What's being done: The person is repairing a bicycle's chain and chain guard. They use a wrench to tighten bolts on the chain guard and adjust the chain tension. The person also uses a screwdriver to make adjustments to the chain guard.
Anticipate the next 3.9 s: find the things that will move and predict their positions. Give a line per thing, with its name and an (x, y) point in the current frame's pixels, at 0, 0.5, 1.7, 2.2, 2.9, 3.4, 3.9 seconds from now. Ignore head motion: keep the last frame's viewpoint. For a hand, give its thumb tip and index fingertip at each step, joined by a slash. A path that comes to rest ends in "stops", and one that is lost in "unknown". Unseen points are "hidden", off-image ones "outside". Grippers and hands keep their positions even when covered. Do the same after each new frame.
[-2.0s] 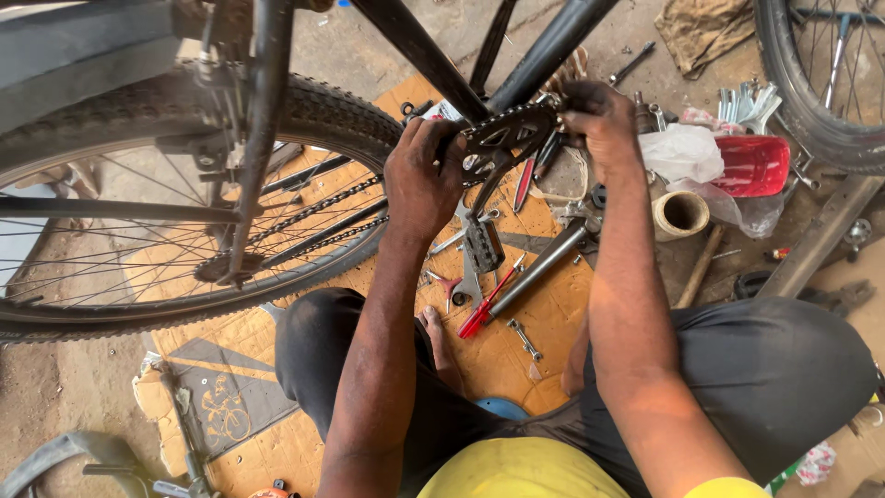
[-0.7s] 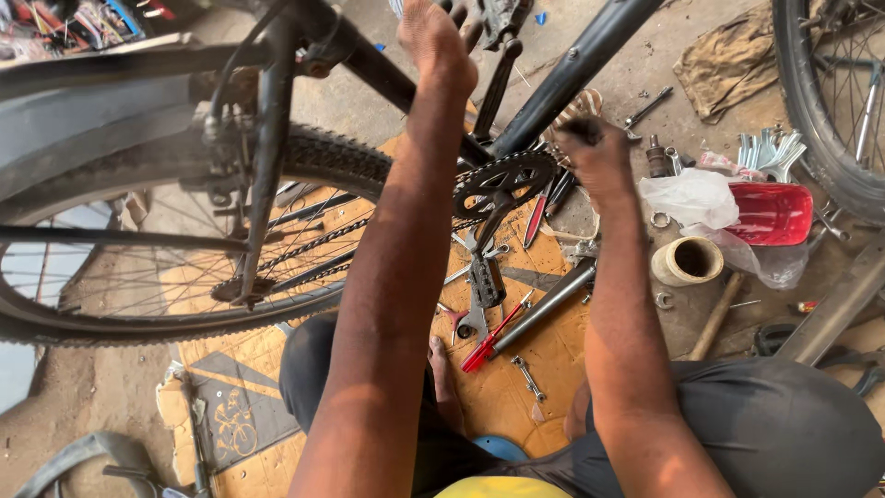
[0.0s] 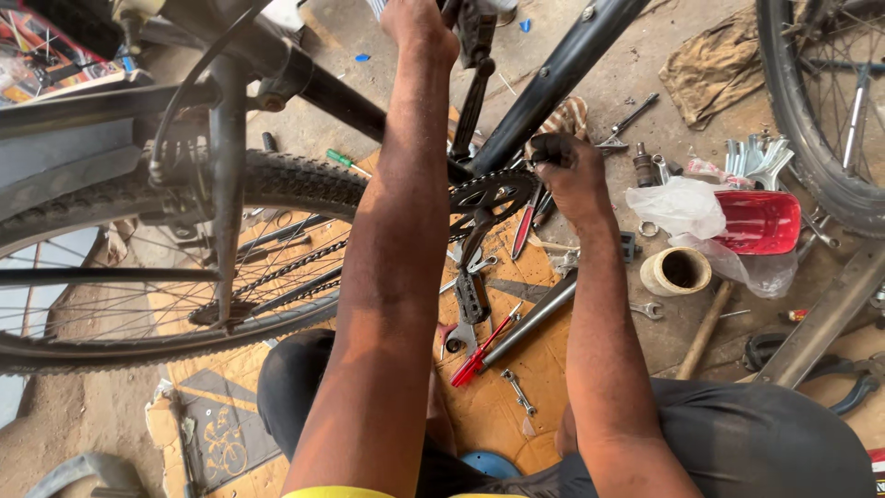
black plastic chain guard: (449, 11) (478, 43) (521, 274) (446, 323) (521, 314) (469, 304) (514, 296)
left hand: outside (501, 87)/(517, 83) (472, 317)/(485, 282) (437, 304)/(474, 318) (433, 352)/(438, 358) (398, 340)/(399, 338) (468, 306)/(461, 298)
right hand: (534, 166)/(534, 154) (530, 162)/(540, 144) (381, 172)/(383, 174) unknown

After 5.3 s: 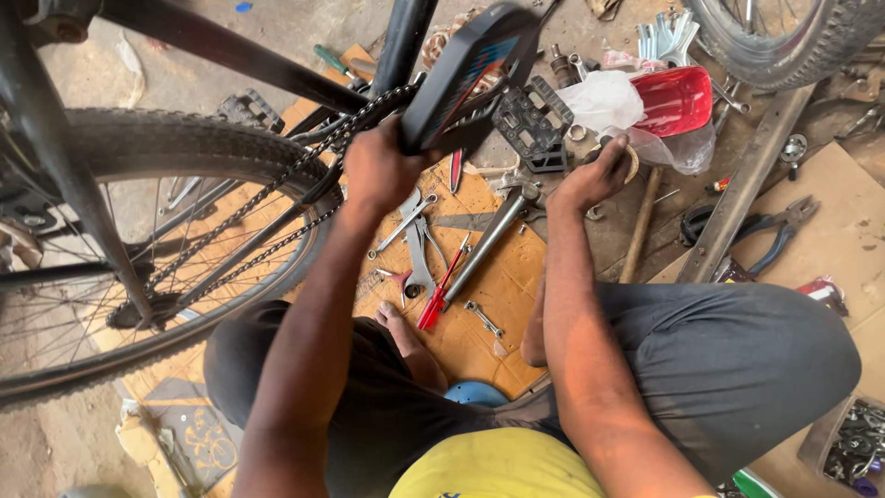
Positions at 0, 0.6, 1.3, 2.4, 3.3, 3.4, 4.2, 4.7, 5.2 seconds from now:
black plastic chain guard: (463, 83) (336, 142) (348, 152) (341, 162) (436, 178) stops
clear plastic box of nuts and bolts: (850, 445) (850, 445) (850, 445) (850, 445) (850, 445) (850, 445) (858, 473) (802, 383) (593, 279)
left hand: (441, 151)/(411, 125) (307, 173)/(278, 137) (302, 196)/(281, 160) (271, 226)/(234, 191) (561, 261)/(572, 226) (571, 254)/(580, 223) (610, 308)/(601, 299) (618, 327)/(604, 315) (543, 274)/(545, 283)
right hand: (624, 139)/(622, 130) (478, 172)/(475, 169) (447, 163)/(445, 160) (443, 170)/(439, 166) (676, 219)/(675, 227) (745, 260)/(740, 267) (787, 472)/(794, 487) (749, 400)/(764, 408) (578, 320)/(590, 317)

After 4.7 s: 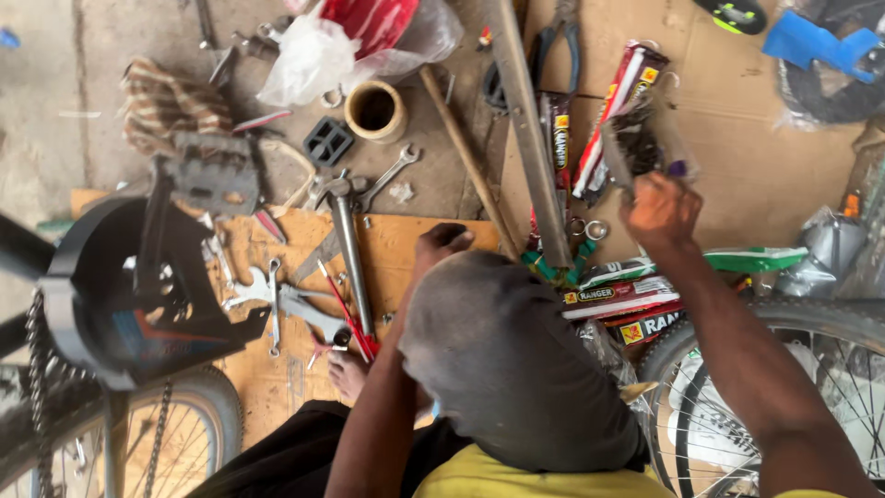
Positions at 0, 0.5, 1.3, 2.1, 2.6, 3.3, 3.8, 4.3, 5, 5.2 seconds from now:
clear plastic box of nuts and bolts: (643, 145) (413, 213) (395, 228) (400, 219) stops
left hand: (470, 232)/(460, 226) (389, 235)/(403, 238) (401, 260)/(399, 252) (439, 269)/(429, 256) (456, 304)/(458, 292) (462, 301)/(461, 300) (438, 294)/(435, 292) (435, 295)/(433, 291) (416, 278)/(415, 273) (399, 273)/(399, 266)
right hand: (622, 191)/(639, 186) (440, 253)/(447, 242) (439, 208)/(443, 197) (451, 219)/(440, 220) (440, 222)/(430, 220) (442, 214)/(448, 212) (440, 215)/(438, 212) (452, 214)/(454, 212) (411, 217)/(415, 209) (422, 172)/(418, 162)

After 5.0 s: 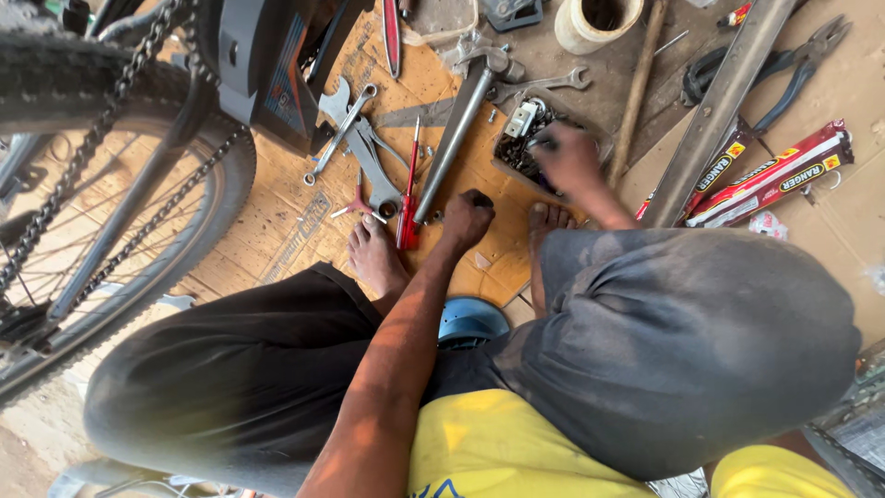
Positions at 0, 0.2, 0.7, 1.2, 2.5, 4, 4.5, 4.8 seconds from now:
small metal bolt: hidden (607, 104) (498, 100) hidden (435, 141) (454, 155) (453, 127) (456, 124)
left hand: (489, 210)/(487, 205) (480, 195)/(481, 189) (476, 110)/(483, 124) (482, 190)/(479, 184) (406, 120)/(440, 121) (441, 115)/(466, 104) (456, 119)/(459, 115) (460, 117)/(464, 114)
right hand: (532, 148)/(539, 142) (613, 108)/(614, 95) (534, 140)/(533, 111) (524, 150)/(521, 137) (523, 148)/(530, 145) (483, 128)/(479, 116) (455, 135)/(455, 123) (454, 121)/(458, 107)

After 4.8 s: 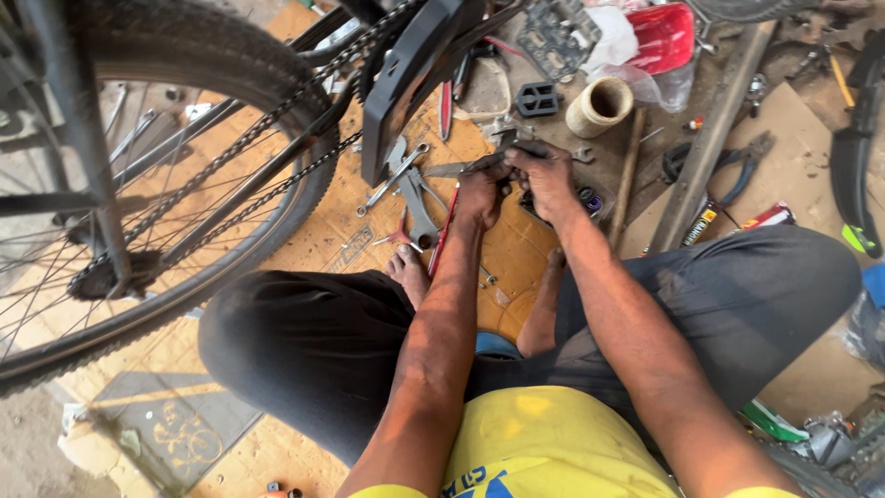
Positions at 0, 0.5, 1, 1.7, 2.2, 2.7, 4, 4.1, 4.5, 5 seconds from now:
black plastic chain guard: (412, 80) (412, 80) (412, 80) (412, 80) (440, 63) (422, 47) (445, 30) (448, 26) (434, 41) (430, 36)
small metal bolt: (505, 163) (505, 164) (523, 155) (501, 154) (435, 152) hidden hidden hidden hidden hidden
small metal nut: (507, 158) (508, 160) (526, 152) hidden hidden hidden hidden hidden hidden hidden
left hand: (507, 160)/(510, 159) (507, 161)/(511, 153) (521, 152)/(521, 143) (486, 142)/(498, 134) (430, 163)/(428, 159) (390, 152)/(364, 146) (417, 104)/(395, 47) (425, 104)/(404, 14) (411, 126)/(396, 23) (388, 130)/(384, 40)
right hand: (507, 157)/(510, 149) (510, 158)/(512, 154) (529, 150)/(534, 148) (497, 132)/(501, 123) (452, 149)/(448, 150) (483, 65)/(480, 73) (474, 92)/(463, 104) (472, 99)/(461, 110) (455, 122)/(447, 132) (470, 100)/(457, 100)

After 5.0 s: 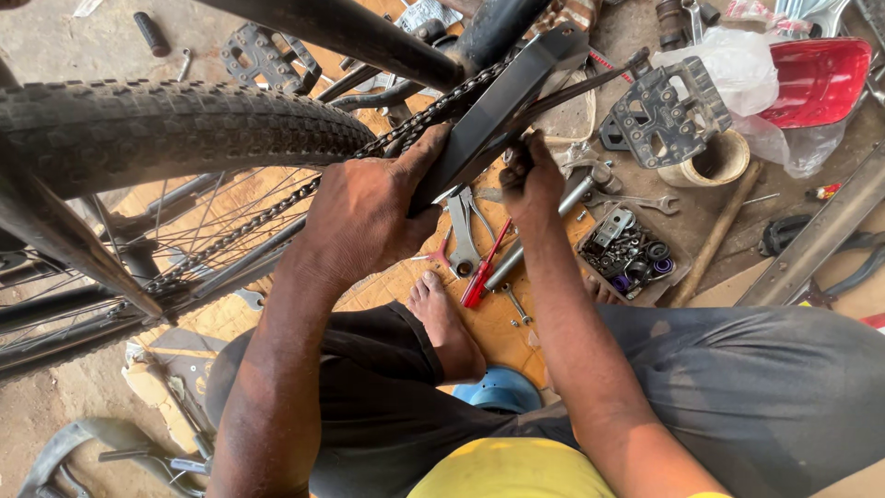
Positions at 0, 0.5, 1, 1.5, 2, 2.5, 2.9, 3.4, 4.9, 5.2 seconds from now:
black plastic chain guard: (495, 118) (489, 120) (491, 120) (492, 126) (506, 110) (501, 110) (479, 115) (473, 118) (469, 111) (469, 109)
left hand: (430, 214)/(441, 124) (426, 200)/(437, 116) (415, 198)/(435, 115) (410, 198)/(432, 116) (438, 155)/(440, 96) (439, 143)/(451, 88) (404, 157)/(423, 105) (391, 163)/(428, 103) (402, 152)/(396, 98) (400, 155)/(396, 100)
right hand: (541, 136)/(527, 134) (529, 137)/(522, 145) (522, 141)/(512, 140) (516, 142)/(508, 144) (524, 133)/(499, 138) (508, 146)/(486, 148) (513, 150)/(499, 147) (500, 151)/(490, 156) (501, 146)/(492, 141) (498, 141)/(489, 146)

